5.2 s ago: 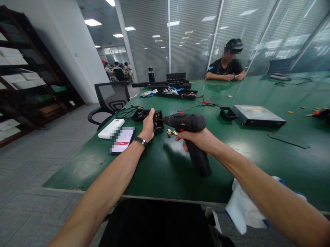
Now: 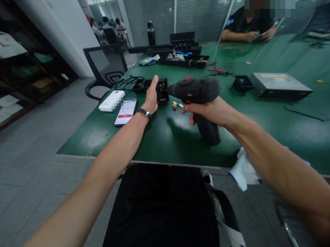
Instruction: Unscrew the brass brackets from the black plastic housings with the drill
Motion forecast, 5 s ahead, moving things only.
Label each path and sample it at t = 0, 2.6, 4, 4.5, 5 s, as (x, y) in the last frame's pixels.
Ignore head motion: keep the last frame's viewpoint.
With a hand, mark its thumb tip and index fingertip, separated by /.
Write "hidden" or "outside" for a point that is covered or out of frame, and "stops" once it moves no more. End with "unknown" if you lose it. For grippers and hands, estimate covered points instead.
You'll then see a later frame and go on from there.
black cordless drill: (199, 101) (206, 98) (207, 100) (205, 102) (204, 99)
right hand: (183, 112)/(185, 105) (191, 108)/(191, 108) (190, 108)/(191, 108) (188, 111)/(190, 110) (190, 112)/(190, 111)

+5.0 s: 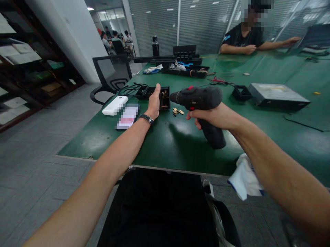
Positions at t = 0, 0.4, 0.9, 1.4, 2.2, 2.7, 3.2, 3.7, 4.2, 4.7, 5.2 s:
right hand: (190, 119)/(190, 118) (189, 119)/(191, 118) (191, 117)/(191, 116) (188, 118)/(190, 114) (188, 119)/(188, 114) (187, 120)/(188, 118) (187, 119)/(186, 112) (188, 119)/(190, 119) (189, 118)/(190, 119) (187, 118)/(189, 115) (187, 118)/(190, 116)

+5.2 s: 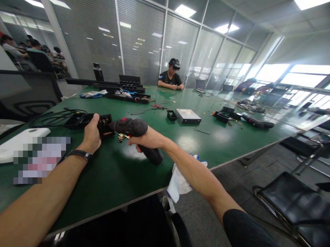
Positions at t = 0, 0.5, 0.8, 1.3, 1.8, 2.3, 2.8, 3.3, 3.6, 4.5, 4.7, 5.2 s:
left hand: (96, 115)/(104, 118) (96, 115)/(105, 117) (96, 114)/(105, 118) (96, 114)/(105, 118) (103, 113)/(107, 121) (110, 125)/(109, 120) (114, 126)/(108, 119) stops
right hand: (128, 145)/(131, 142) (128, 145)/(131, 142) (128, 145)/(131, 142) (128, 147)/(130, 142) (130, 140)/(130, 141) stops

